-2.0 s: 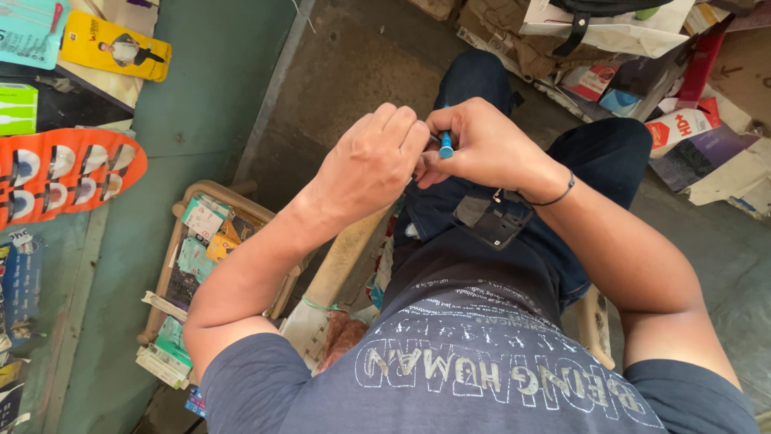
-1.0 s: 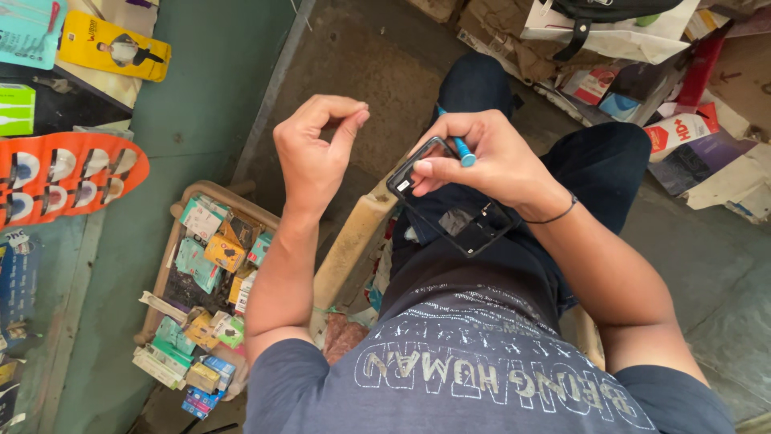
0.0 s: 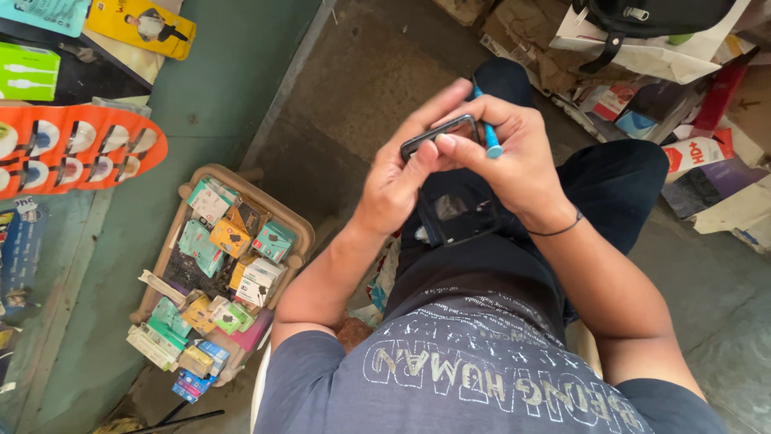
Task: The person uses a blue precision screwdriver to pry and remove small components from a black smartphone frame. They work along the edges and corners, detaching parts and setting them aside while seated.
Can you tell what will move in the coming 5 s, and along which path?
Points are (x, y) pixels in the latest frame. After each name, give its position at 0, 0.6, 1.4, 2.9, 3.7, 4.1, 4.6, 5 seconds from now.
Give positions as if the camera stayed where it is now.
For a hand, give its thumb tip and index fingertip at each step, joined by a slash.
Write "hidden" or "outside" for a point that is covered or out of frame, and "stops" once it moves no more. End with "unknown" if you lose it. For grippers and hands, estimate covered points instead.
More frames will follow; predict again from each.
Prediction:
black smartphone frame: (451, 182) (444, 185) (445, 187) (442, 192) (438, 193) stops
blue precision screwdriver: (488, 130) (545, 164) (519, 181) (542, 177) (542, 160) (545, 168) stops
left hand: (424, 150)/(447, 103) (412, 131)/(455, 103) (409, 137)/(452, 107) (413, 144)/(454, 114) stops
right hand: (446, 137)/(442, 126) (588, 168)/(528, 130) (515, 162)/(515, 157) (510, 161)/(526, 149) (514, 153)/(519, 138) (518, 159)/(528, 143) (508, 161)/(517, 145) (517, 162)/(527, 146)

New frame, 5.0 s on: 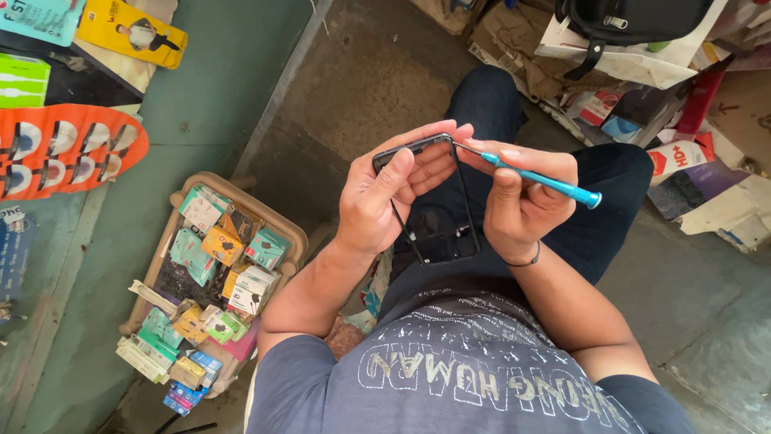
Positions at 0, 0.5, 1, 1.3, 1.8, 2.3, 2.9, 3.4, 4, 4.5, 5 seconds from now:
blue precision screwdriver: (530, 175) (522, 176) (518, 170) (526, 173) (520, 177) (516, 182) (513, 179) (506, 182) (508, 180) (503, 172) (501, 168)
right hand: (505, 165)/(514, 150) (497, 165)/(508, 151) (492, 160)/(502, 147) (502, 165)/(513, 150) (494, 166)/(505, 153) (488, 165)/(501, 153) (487, 168)/(501, 154) (480, 166)/(490, 156) (480, 165)/(489, 153) (475, 160)/(484, 148) (471, 156)/(479, 145)

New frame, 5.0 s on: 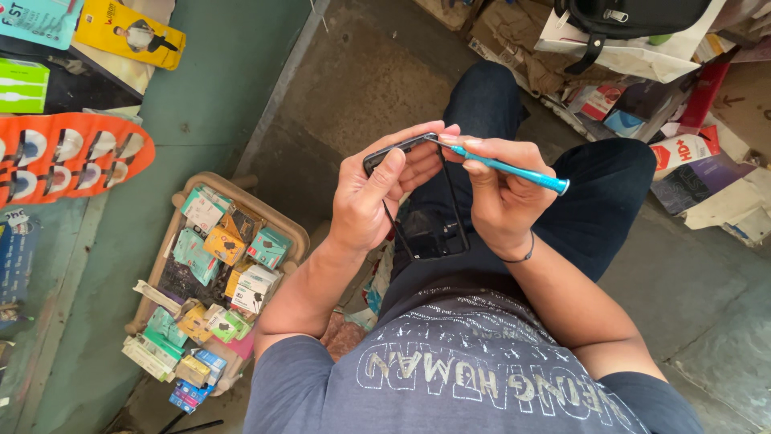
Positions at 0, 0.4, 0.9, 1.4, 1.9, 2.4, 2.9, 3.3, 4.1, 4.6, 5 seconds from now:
black smartphone frame: (418, 195) (417, 195) (420, 194) (421, 194) (418, 194) (413, 191) (421, 178) (430, 188) (441, 174) (436, 164) (435, 175)
blue precision screwdriver: (500, 165) (494, 163) (515, 163) (511, 165) (502, 163) (506, 140) (505, 141) (515, 168) (501, 145) (503, 123) (502, 121)
left hand: (395, 149)/(431, 123) (395, 149)/(431, 123) (396, 149)/(435, 121) (400, 155)/(434, 121) (398, 155)/(432, 121) (399, 148)/(421, 107) (434, 158)/(431, 132) (440, 159)/(436, 151) (441, 163)/(433, 156) (466, 233)/(457, 227) (415, 193)/(398, 188)
right hand: (470, 154)/(478, 142) (463, 154)/(471, 141) (489, 156)/(496, 144) (483, 153)/(490, 142) (471, 154)/(479, 141) (495, 147)/(487, 132) (489, 146)/(486, 131) (513, 165)/(500, 151) (448, 150)/(454, 147) (459, 139)/(455, 135) (463, 137)/(451, 139)

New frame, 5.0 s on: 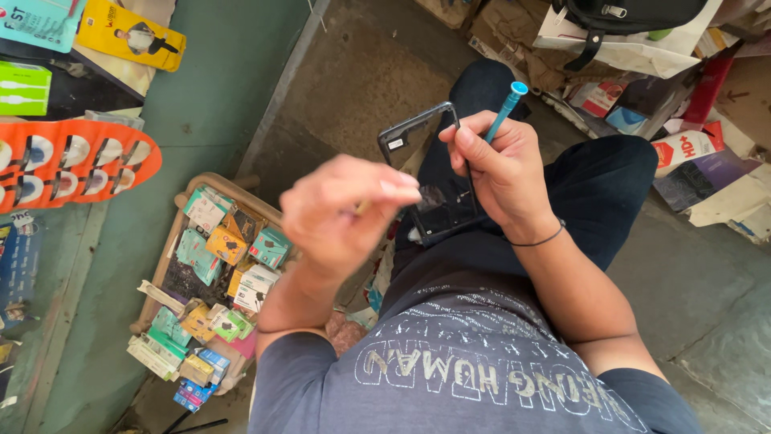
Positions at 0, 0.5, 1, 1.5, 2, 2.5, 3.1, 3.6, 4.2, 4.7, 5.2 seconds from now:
blue precision screwdriver: (500, 118) (501, 125) (496, 131) (500, 130) (505, 139) (501, 135) (497, 145) (494, 136) (503, 119) (506, 114) (508, 111)
left hand: (412, 191)/(395, 186) (407, 75)/(391, 77) (434, 125)/(430, 121) (420, 128)/(437, 114) (436, 128)/(436, 121) (428, 111)/(439, 114) (433, 116)/(435, 114) (428, 120)/(421, 115) (415, 105)/(405, 100) (333, 54)/(319, 58) (330, 66)/(311, 48)

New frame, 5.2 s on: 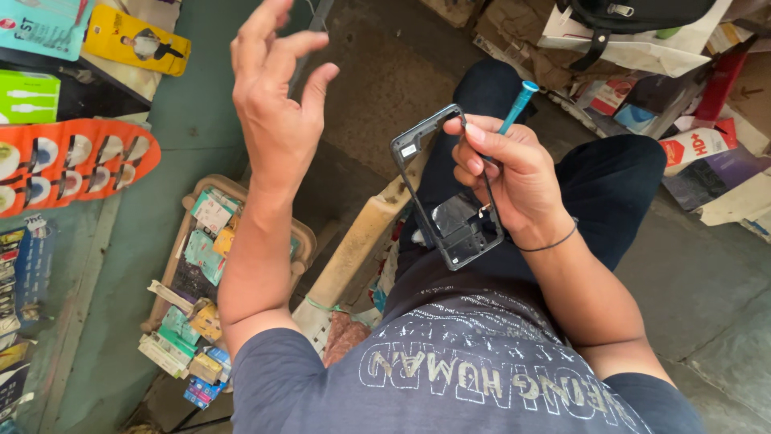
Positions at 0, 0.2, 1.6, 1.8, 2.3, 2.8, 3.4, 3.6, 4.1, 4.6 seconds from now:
black smartphone frame: (447, 187) (447, 187) (454, 194) (449, 188) (452, 183) (450, 186) (460, 202) (457, 200) (463, 210) (462, 224)
blue precision screwdriver: (512, 113) (512, 115) (589, 168) (595, 233) (563, 252) (538, 248) (527, 217) (529, 223) (527, 206) (526, 204)
left hand: (332, 70)/(313, 53) (341, 68)/(324, 53) (411, 118)/(428, 117) (407, 113)/(421, 108) (406, 110)/(421, 104) (410, 115)/(425, 108) (426, 127)/(444, 120) (425, 126)/(444, 119) (431, 137)/(448, 131) (444, 152)/(461, 145)
right hand: (476, 130)/(451, 130) (477, 129)/(452, 129) (599, 154)/(554, 145) (569, 220)/(568, 202) (531, 234)/(538, 221) (505, 217)/(512, 206) (501, 187)/(504, 179) (500, 190)/(502, 184) (501, 177)/(501, 170) (494, 180)/(500, 170)

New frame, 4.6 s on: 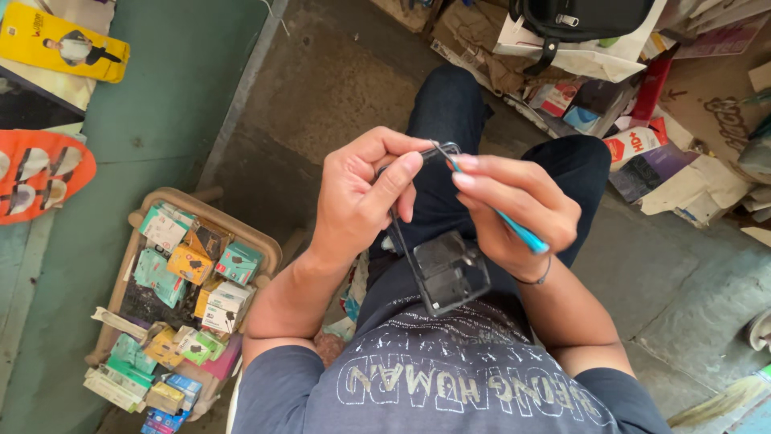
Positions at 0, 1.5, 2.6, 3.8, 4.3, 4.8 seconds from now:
black smartphone frame: (432, 229) (434, 247) (446, 281) (485, 269) (470, 244) (432, 190)
blue precision screwdriver: (494, 207) (528, 253) (528, 298) (565, 169) (524, 147) (503, 176)
left hand: (412, 158)/(428, 151) (418, 188)/(432, 173) (429, 223)/(443, 208) (471, 200)/(482, 191) (447, 178)/(456, 167) (397, 125)/(409, 114)
right hand: (462, 185)/(468, 175) (495, 227)/(505, 212) (492, 259)/(503, 256) (512, 185)/(518, 185) (500, 145)/(504, 155) (471, 187)/(466, 190)

